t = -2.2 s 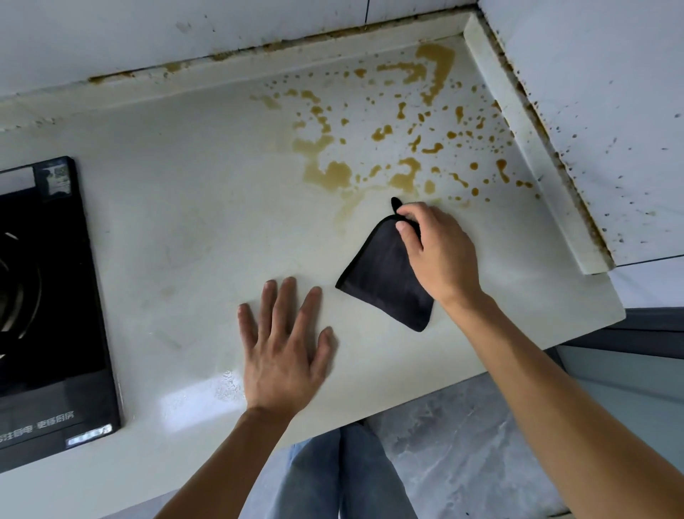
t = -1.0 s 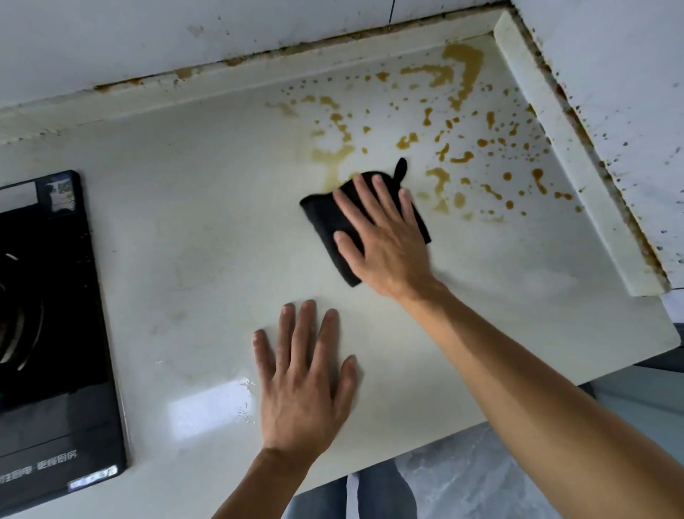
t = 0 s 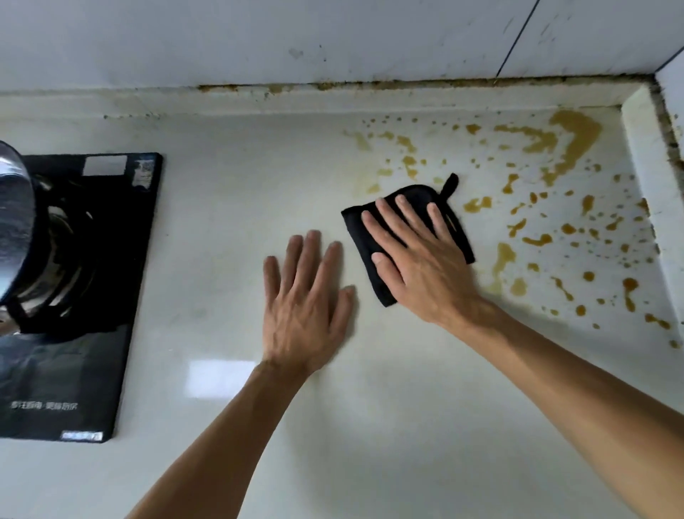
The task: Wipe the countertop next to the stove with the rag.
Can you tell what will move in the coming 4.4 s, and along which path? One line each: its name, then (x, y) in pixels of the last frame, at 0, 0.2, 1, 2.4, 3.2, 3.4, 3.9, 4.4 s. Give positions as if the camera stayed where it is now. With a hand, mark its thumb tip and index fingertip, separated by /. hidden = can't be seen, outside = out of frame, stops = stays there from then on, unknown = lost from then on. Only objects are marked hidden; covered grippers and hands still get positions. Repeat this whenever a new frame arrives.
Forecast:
dark gray rag with loop: (406, 241) (388, 188) (395, 185) (492, 237) (503, 316) (565, 355) (577, 382) (601, 362)
right hand: (379, 250)/(372, 210) (358, 193)/(357, 156) (359, 195)/(367, 156) (456, 241)/(459, 203) (461, 321)/(471, 278) (522, 353)/(528, 309) (531, 378)/(541, 333) (557, 364)/(560, 317)

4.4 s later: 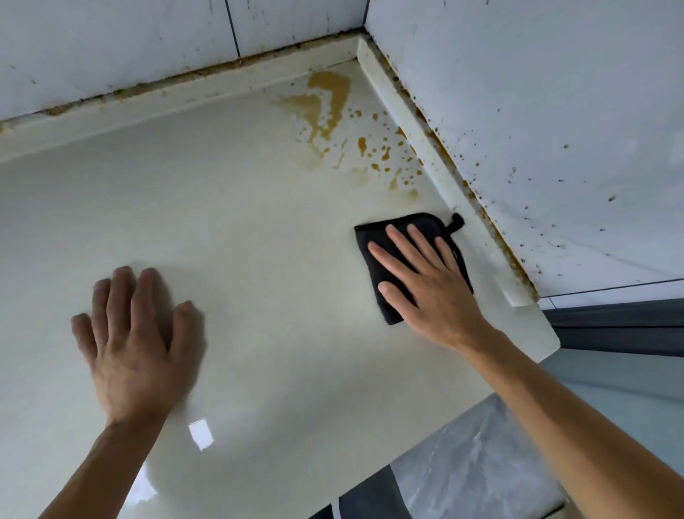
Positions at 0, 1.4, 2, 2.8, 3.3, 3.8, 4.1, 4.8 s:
dark gray rag with loop: (411, 264) (387, 177) (372, 228) (346, 212) (347, 223) (369, 177) (372, 162) (386, 171)
left hand: (179, 310)/(147, 280) (304, 287)/(295, 260) (301, 287)/(292, 256) (301, 287)/(293, 257) (304, 287)/(284, 251) stops
right hand: (385, 281)/(375, 244) (354, 185)/(359, 150) (347, 216)/(361, 186) (369, 237)/(364, 233) (318, 235)/(316, 190) (337, 184)/(338, 145) (340, 168)/(337, 131) (355, 179)/(355, 140)

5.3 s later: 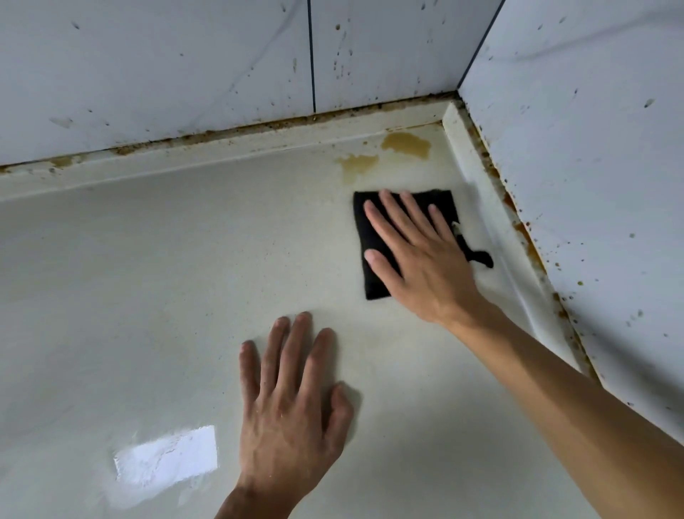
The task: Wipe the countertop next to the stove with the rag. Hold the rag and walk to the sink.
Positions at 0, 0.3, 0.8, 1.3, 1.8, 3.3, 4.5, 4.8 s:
dark gray rag with loop: (408, 242) (429, 185) (428, 191) (374, 194) (339, 200) (297, 479) outside outside
left hand: (333, 386)/(320, 335) (335, 389)/(322, 334) (335, 390)/(322, 337) (335, 391)/(320, 336) (336, 391)/(320, 335) outside outside outside
right hand: (374, 247)/(376, 201) (398, 175)/(421, 141) (396, 186)/(421, 151) (342, 199)/(345, 155) (305, 211)/(304, 165) (285, 458)/(291, 446) outside outside

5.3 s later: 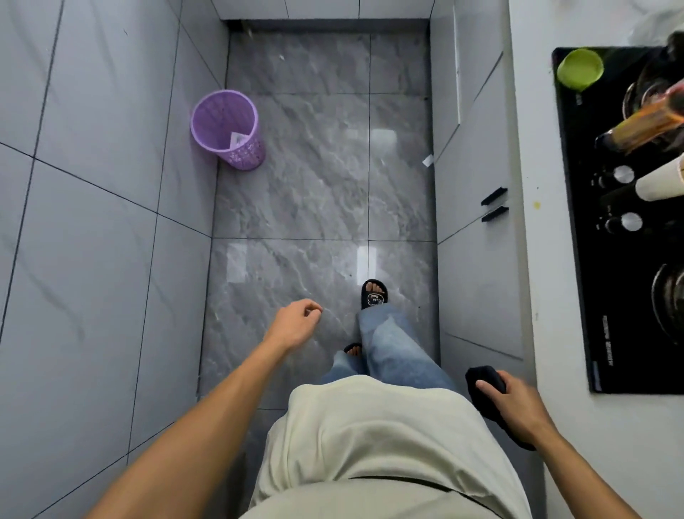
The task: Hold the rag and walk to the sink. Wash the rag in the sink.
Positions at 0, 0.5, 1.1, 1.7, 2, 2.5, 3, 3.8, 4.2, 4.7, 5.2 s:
dark gray rag with loop: (489, 396) (437, 220) (417, 140) (417, 26) outside outside outside outside outside outside outside
left hand: (315, 314)/(322, 315) (283, 290)/(290, 294) (263, 138)/(273, 142) (270, 32)/(279, 39) (257, 35)/(262, 38) outside outside outside outside outside outside
right hand: (480, 384)/(481, 385) (429, 212)/(431, 215) (410, 132)/(412, 138) (412, 18)/(414, 26) outside outside outside outside outside outside outside

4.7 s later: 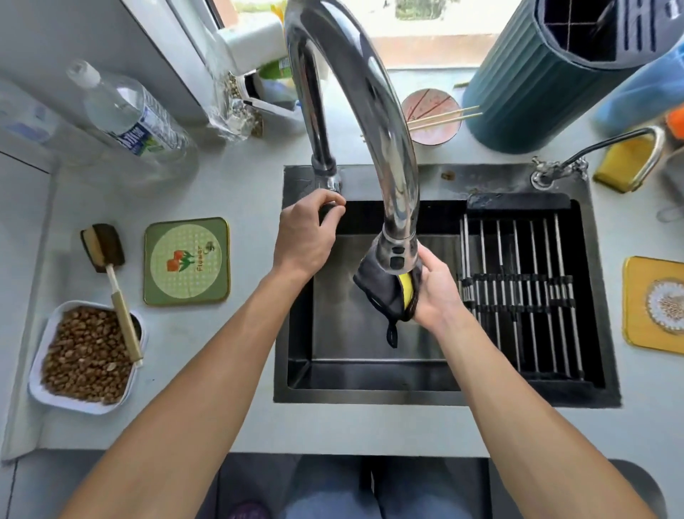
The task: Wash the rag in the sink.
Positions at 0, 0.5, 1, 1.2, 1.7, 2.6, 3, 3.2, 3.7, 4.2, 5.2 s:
dark gray rag with loop: (387, 285) (397, 307) (402, 301) (410, 297) (408, 299) (406, 302) (396, 307) (388, 315) (393, 312) (394, 297) (391, 299)
left hand: (339, 207)/(341, 205) (375, 279)/(374, 274) (394, 274)/(398, 273) (413, 265)/(424, 279) (414, 262)/(404, 283) (409, 258)/(390, 271) (391, 267)/(390, 291) (376, 269)/(375, 288) (386, 265)/(384, 283) (397, 271)/(392, 272) (367, 265)/(369, 277)
right hand: (407, 242)/(380, 244) (383, 291)/(374, 285) (416, 264)/(406, 275) (407, 267)/(391, 283) (402, 277)/(390, 284) (408, 272)/(389, 287) (407, 263)/(388, 281) (397, 274)/(377, 289) (404, 267)/(381, 282) (427, 269)/(407, 275) (407, 270)/(393, 282)

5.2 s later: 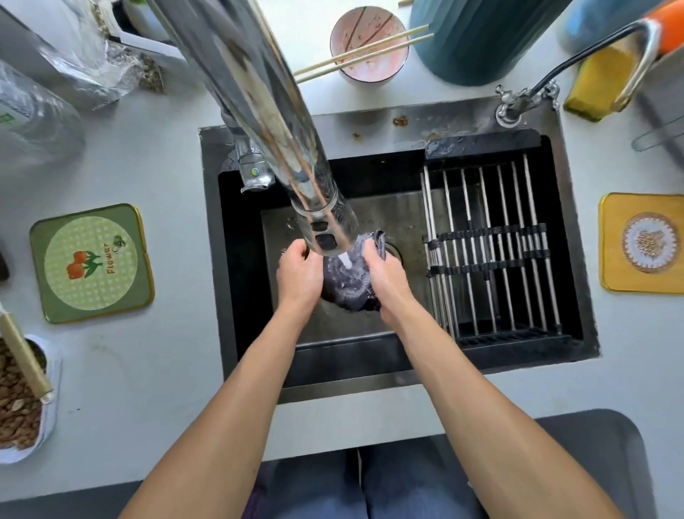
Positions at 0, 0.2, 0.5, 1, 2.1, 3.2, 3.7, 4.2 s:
dark gray rag with loop: (351, 276) (362, 284) (345, 298) (349, 291) hidden (359, 284) (353, 292) (353, 284)
left hand: (318, 240)/(321, 254) (360, 241)/(361, 265) (331, 243)/(326, 260) (334, 241)/(330, 255) (362, 240)/(358, 263) (339, 273)/(356, 280) (343, 294)/(345, 287) (322, 251)/(334, 286)
right hand: (365, 240)/(351, 255) (366, 239)/(351, 259) (347, 237)/(327, 255) (349, 232)/(331, 249) (348, 254)/(333, 268) (376, 257)/(366, 273) (359, 309)/(368, 306) (360, 259)/(343, 283)

